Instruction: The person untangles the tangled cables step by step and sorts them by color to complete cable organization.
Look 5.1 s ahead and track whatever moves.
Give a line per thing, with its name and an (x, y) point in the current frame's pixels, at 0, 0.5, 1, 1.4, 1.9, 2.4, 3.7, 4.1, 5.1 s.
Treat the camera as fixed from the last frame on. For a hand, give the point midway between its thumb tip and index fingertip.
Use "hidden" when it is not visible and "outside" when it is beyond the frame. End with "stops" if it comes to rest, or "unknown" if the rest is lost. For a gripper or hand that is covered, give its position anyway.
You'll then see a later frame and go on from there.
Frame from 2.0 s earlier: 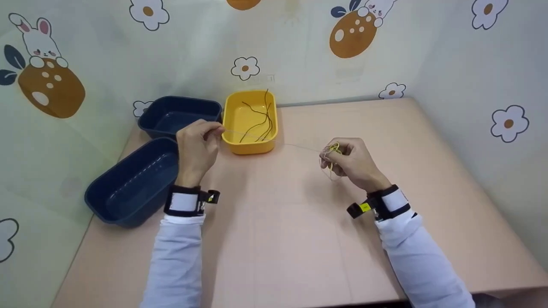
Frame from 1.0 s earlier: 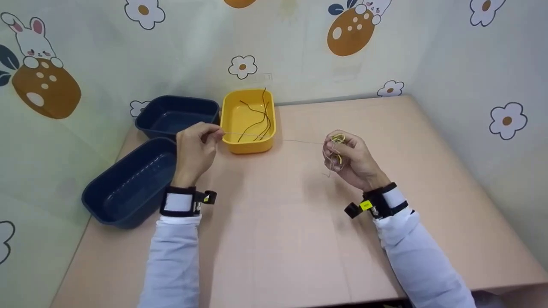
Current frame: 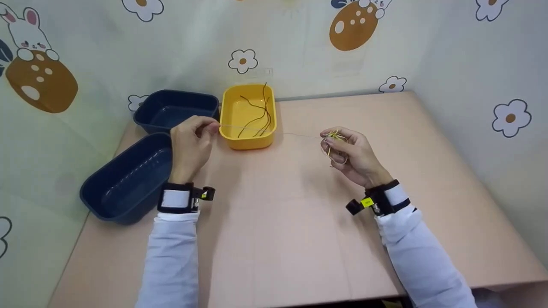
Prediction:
tangled bundle of yellow and white wires: (335, 145) (334, 144) (324, 151) (320, 160) (320, 162) (324, 156) (316, 153) stops
thin white wire: (272, 132) (280, 146) (270, 196) (255, 198) (292, 153) (260, 195) (304, 191) (319, 179) (324, 183)
left hand: (214, 126) (239, 140) (302, 157) (291, 156) (283, 152) (291, 154) (301, 153) (296, 148) (309, 155)
right hand: (320, 142) (320, 143) (312, 154) (309, 163) (311, 167) (312, 156) (310, 152) (308, 149) (300, 153)

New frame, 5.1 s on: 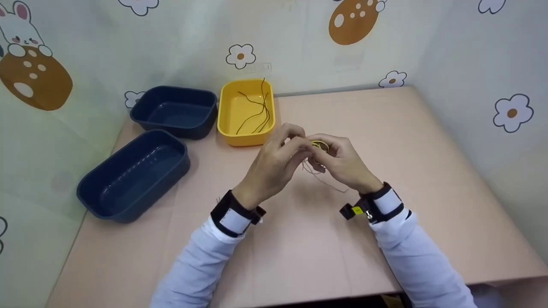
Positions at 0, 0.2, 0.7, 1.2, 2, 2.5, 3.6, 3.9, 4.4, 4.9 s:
tangled bundle of yellow and white wires: (317, 151) (316, 154) (317, 149) (318, 147) (337, 135) (335, 137) (329, 143) stops
thin white wire: (324, 181) (307, 171) (292, 138) (295, 140) (197, 106) (148, 96) (156, 106) (157, 105) (151, 110) (151, 110)
left hand: (308, 152) (306, 151) (282, 139) (285, 134) (164, 96) (128, 82) (184, 122) (185, 118) (258, 122) (303, 148)
right hand: (299, 149) (299, 156) (305, 147) (306, 145) (326, 131) (323, 133) (316, 140) (315, 141) (315, 139) (310, 140)

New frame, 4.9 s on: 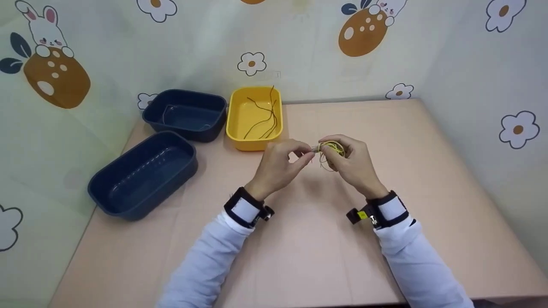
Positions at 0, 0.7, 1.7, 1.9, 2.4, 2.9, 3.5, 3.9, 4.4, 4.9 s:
tangled bundle of yellow and white wires: (331, 151) (326, 155) (322, 159) (318, 149) (314, 155) (337, 139) (348, 135) (341, 137) (340, 137) (337, 138)
thin white wire: hidden (308, 145) (289, 129) (287, 128) (287, 133) (294, 136) (290, 130) (278, 142) (191, 96) (178, 113)
left hand: (310, 155) (299, 145) (272, 122) (276, 124) (280, 128) (273, 143) (247, 138) (236, 138) (171, 103) (165, 114)
right hand: (317, 148) (313, 154) (312, 153) (306, 143) (296, 150) (318, 136) (330, 129) (324, 133) stops

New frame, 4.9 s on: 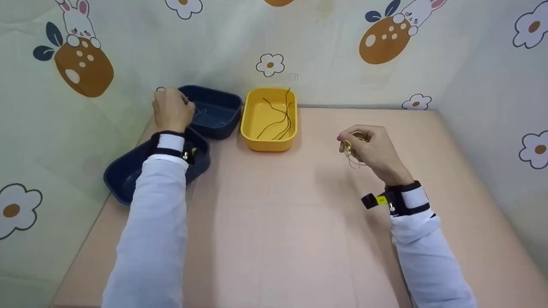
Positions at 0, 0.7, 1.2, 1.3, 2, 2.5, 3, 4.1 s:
tangled bundle of yellow and white wires: (352, 145) (347, 147) (346, 148) (346, 147) (346, 141) (340, 144) (338, 150) (344, 150)
thin white wire: (197, 109) (212, 106) (184, 106) (185, 105) (190, 110) stops
thin white wire: hidden hidden hidden hidden hidden (324, 142) (315, 130) (307, 125)
left hand: (183, 109) (209, 112) (206, 115) (209, 113) (318, 148) (316, 149) (299, 126) (272, 111)
right hand: (336, 141) (330, 145) (328, 145) (328, 145) (339, 126) (332, 131) (320, 145) (327, 148)

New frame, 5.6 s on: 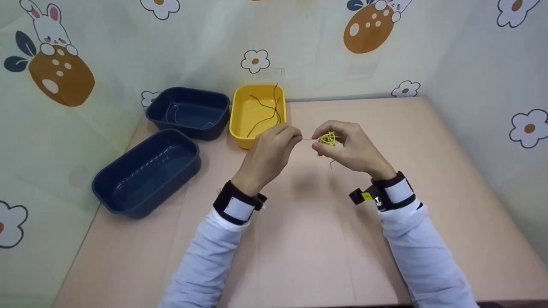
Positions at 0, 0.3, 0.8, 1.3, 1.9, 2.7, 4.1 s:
tangled bundle of yellow and white wires: (328, 140) (327, 139) (325, 139) (333, 137) (351, 130) (341, 135) (338, 137)
thin white wire: (307, 139) (303, 136) (298, 135) (291, 131) (239, 100) (178, 78) (172, 104)
left hand: (298, 142) (291, 137) (284, 135) (259, 123) (224, 115) (177, 96) (196, 114)
right hand: (310, 145) (310, 144) (310, 144) (322, 143) (337, 133) (328, 139) (327, 142)

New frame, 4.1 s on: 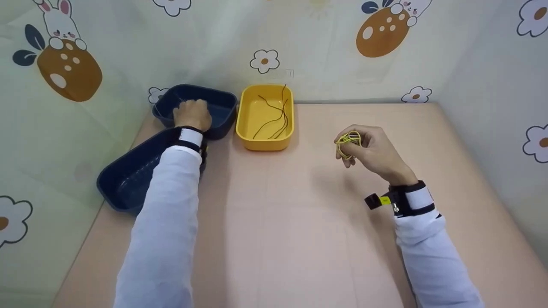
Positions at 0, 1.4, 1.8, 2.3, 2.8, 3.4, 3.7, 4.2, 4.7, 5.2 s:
tangled bundle of yellow and white wires: (348, 143) (333, 144) (337, 146) (351, 140) (361, 134) (369, 132) (371, 129) (381, 124) (378, 122) (373, 123)
thin white wire: (180, 103) (192, 112) stops
thin yellow wire: hidden hidden (316, 131) (311, 137) (291, 122) (297, 116) (296, 114) (307, 111) (303, 109) (300, 109)
left hand: (203, 113) (316, 143) (298, 128) (287, 125) (257, 110) (244, 107) (240, 103) (251, 107) (246, 106) (241, 103)
right hand: (335, 148) (321, 149) (324, 151) (336, 143) (345, 138) (354, 135) (357, 129) (371, 119) (368, 119) (361, 122)

